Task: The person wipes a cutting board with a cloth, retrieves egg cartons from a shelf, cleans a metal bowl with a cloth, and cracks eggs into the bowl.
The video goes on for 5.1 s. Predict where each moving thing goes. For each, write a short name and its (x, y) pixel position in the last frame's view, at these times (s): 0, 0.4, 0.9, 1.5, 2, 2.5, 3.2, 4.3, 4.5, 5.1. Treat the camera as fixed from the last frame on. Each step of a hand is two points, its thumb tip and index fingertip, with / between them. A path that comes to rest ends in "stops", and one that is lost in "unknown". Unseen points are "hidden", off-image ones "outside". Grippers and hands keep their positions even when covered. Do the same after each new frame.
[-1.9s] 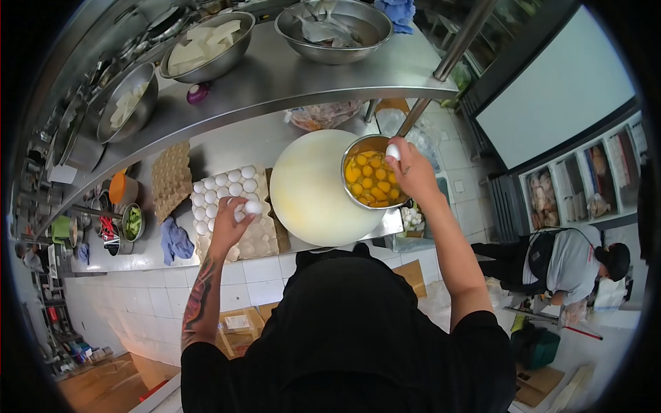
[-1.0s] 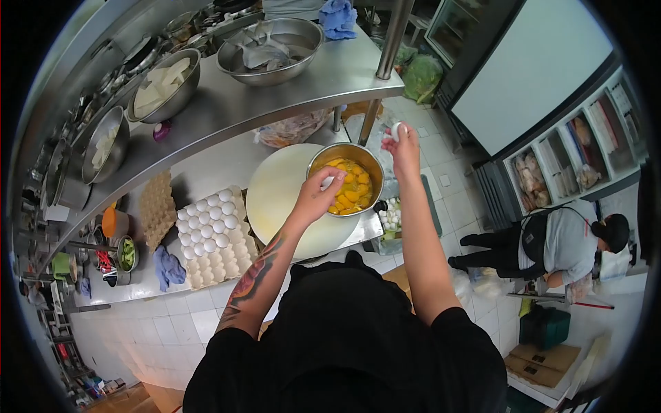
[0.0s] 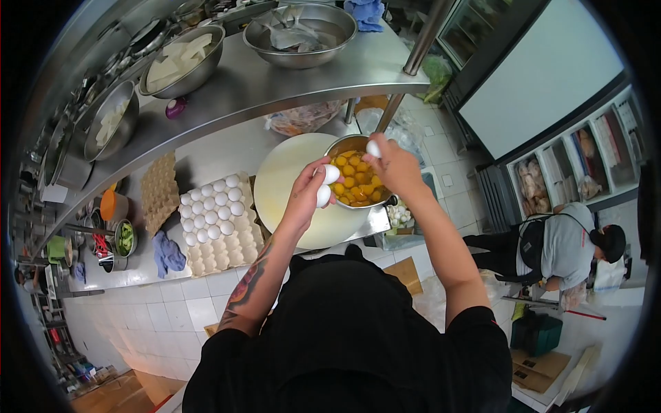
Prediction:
white egg: (329, 173) (373, 175) (394, 123) (369, 154) hidden hidden hidden hidden hidden hidden
white egg: (322, 195) (360, 193) (342, 195) (316, 192) (358, 183) (393, 124) (380, 150) hidden hidden hidden
white egg: (226, 228) (226, 228) (226, 228) (226, 228) (226, 228) (226, 228) hidden (215, 225) (269, 204) (401, 135)
left hand: (322, 167)/(332, 162) (371, 168)/(377, 165) (347, 169)/(354, 164) (313, 171)/(327, 168) (355, 178)/(357, 164) (312, 179)/(316, 169) (231, 240)/(235, 220) (181, 244)/(177, 239) (180, 243)/(181, 236) (205, 234)/(194, 237)
right hand: (368, 157)/(378, 142) (398, 178)/(408, 146) (397, 116)/(389, 116) (364, 157)/(372, 144) (417, 178)/(429, 157) (396, 116)/(392, 114) (376, 157)/(381, 139) (217, 234)/(211, 219) (265, 206)/(260, 194) (399, 130)/(398, 125)

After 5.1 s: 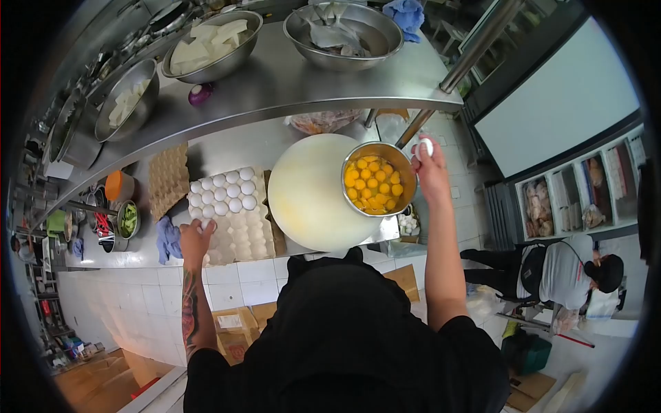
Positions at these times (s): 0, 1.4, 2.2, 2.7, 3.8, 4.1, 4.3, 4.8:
white egg: hidden (421, 137) (456, 169) hidden hidden hidden hidden hidden
white egg: hidden (352, 194) (338, 198) (403, 175) (438, 167) hidden hidden hidden
white egg: hidden (339, 205) (323, 216) (362, 207) (328, 212) (359, 207) (389, 204) (429, 145)
left hand: (214, 225)/(201, 227) (352, 179)/(357, 190) (332, 191)/(342, 187) (377, 181)/(372, 176) (321, 192)/(334, 189) (365, 208)/(361, 196) (380, 201)/(372, 182) (307, 203)/(322, 203)
right hand: (424, 144)/(422, 138) (437, 131)/(429, 125) (446, 166)/(457, 156) (405, 177)/(403, 161) (429, 167)/(438, 155) (418, 201)/(435, 173) (378, 219)/(376, 190) (431, 140)/(424, 134)

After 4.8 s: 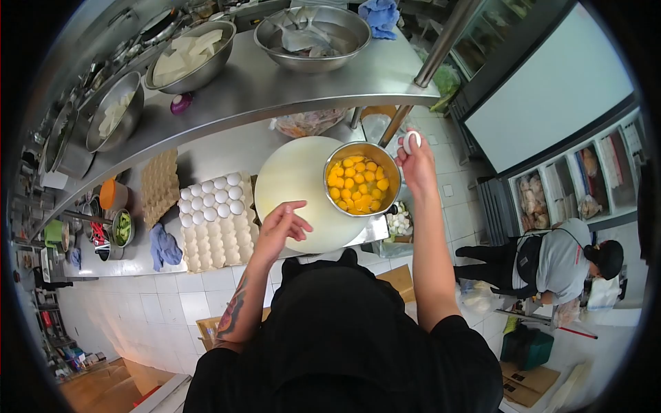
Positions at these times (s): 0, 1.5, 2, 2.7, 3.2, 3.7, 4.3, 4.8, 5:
white egg: (238, 208) (231, 208) (381, 158) (388, 152) (423, 159) hidden hidden hidden hidden
white egg: hidden hidden hidden (198, 216) (324, 178) (390, 158) (394, 150) (386, 152) (437, 166)
white egg: hidden hidden hidden hidden (308, 178) (357, 177) (314, 182) (328, 178) (333, 173)
white egg: hidden (190, 224) hidden hidden (301, 188) (346, 193) (303, 201) (316, 199) (322, 194)
left hand: (288, 205)/(304, 205) (180, 209)/(187, 207) (197, 211)/(189, 210) (199, 226)/(195, 211) (321, 186)/(315, 172) (365, 166)/(364, 176) (310, 172)/(320, 177) (323, 170)/(335, 165) (328, 167)/(337, 161)
right hand: (412, 136)/(405, 130) (239, 213)/(231, 198) (394, 158)/(382, 145) (382, 152)/(385, 145) (412, 159)/(420, 151) (381, 169)/(384, 144) (391, 148)/(391, 142) (377, 158)/(386, 148) (429, 169)/(435, 161)

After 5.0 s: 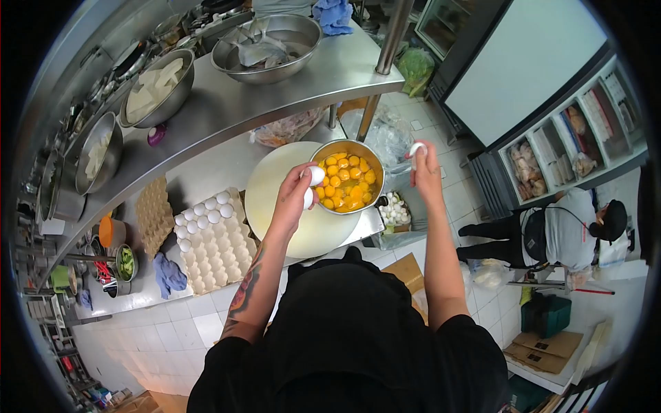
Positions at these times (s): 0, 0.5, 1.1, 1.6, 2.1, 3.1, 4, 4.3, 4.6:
white egg: (314, 176) (379, 132) (361, 146) (368, 142) hidden hidden hidden hidden hidden
white egg: (307, 198) (323, 192) (306, 202) (309, 183) (354, 175) (346, 161) hidden hidden hidden
white egg: (226, 211) (226, 211) (226, 211) (226, 211) (226, 211) (226, 211) (225, 210) (225, 209) (300, 192)
left hand: (307, 171)/(316, 163) (327, 162)/(332, 157) (303, 174)/(316, 172) (299, 174)/(311, 169) (348, 173)/(342, 160) (303, 190)/(310, 179) (186, 243)/(178, 249) (178, 231)/(182, 225) (203, 228)/(197, 219)
right hand: (411, 155)/(416, 145) (382, 126)/(378, 120) (357, 147)/(361, 138) (356, 155)/(363, 142) (352, 189)/(346, 161) (344, 169)/(349, 155) (221, 226)/(213, 212) (228, 219)/(220, 202) (300, 189)/(293, 176)

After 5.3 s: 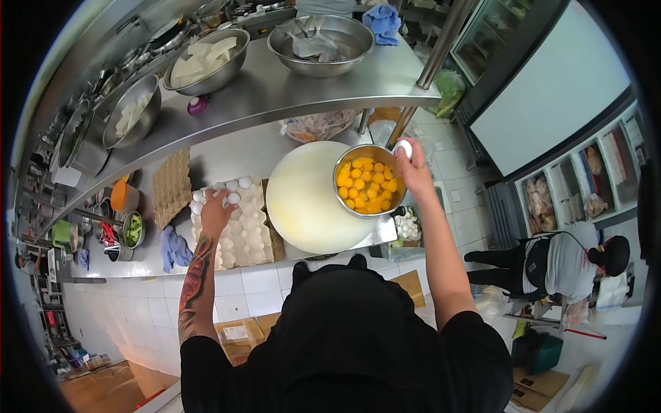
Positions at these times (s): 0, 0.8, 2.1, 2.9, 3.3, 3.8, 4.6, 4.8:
white egg: (403, 150) (368, 163) hidden hidden hidden hidden hidden hidden
white egg: hidden (249, 177) (409, 149) hidden hidden hidden hidden hidden
white egg: hidden (238, 190) (335, 183) (377, 179) (424, 137) (401, 152) hidden hidden
white egg: hidden (249, 200) (320, 197) (360, 194) (357, 189) (329, 194) (388, 187) (406, 160)
left hand: (235, 207)/(228, 191) (245, 182)/(247, 174) (328, 173)/(338, 171) (372, 170)/(375, 164) (367, 167)/(368, 163) (333, 171)/(341, 170) (391, 185)/(388, 175) (383, 165)/(380, 160)
right hand: (398, 149)/(398, 143) (368, 172)/(371, 157) (404, 147)/(404, 141) (435, 188)/(445, 168) (418, 134)/(415, 128) (397, 150)/(398, 144) (413, 184)/(427, 160) (397, 165)/(396, 152)

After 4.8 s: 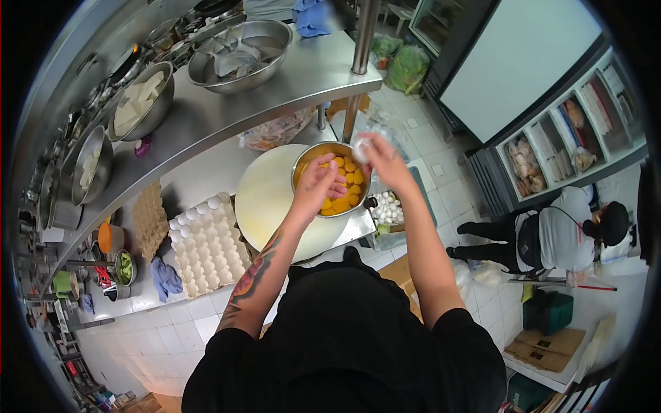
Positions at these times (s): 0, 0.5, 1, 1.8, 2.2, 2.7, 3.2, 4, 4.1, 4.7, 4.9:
white egg: (362, 152) (359, 140) (327, 162) hidden hidden hidden hidden hidden hidden hidden hidden
white egg: (214, 202) (214, 202) (214, 202) (214, 202) (209, 200) (380, 137) (361, 142) (355, 152) (398, 152) hidden hidden
white egg: hidden hidden hidden hidden hidden (189, 212) (202, 193) (295, 179) (306, 183) (382, 142) (377, 121)
white egg: hidden hidden hidden hidden hidden hidden (193, 200) (286, 199) (294, 200) (292, 205) (267, 219)
left hand: (335, 164)/(335, 157) (271, 188)/(280, 181) (298, 205)/(306, 195) (204, 213)/(204, 197) (174, 210)/(175, 208) (192, 221)/(188, 208) (206, 195)/(201, 185) (288, 171)/(298, 171) (299, 175)/(307, 174) (296, 182)/(300, 182) (264, 193)/(269, 203)
right hand: (352, 160)/(350, 145) (353, 139)/(354, 133) (323, 169)/(329, 153) (219, 213)/(209, 193) (211, 205)/(204, 191) (380, 132)/(370, 128) (351, 146)/(355, 138) (346, 165)/(358, 149) (386, 162)/(400, 146) (385, 139)/(381, 130) (379, 118)/(379, 111)

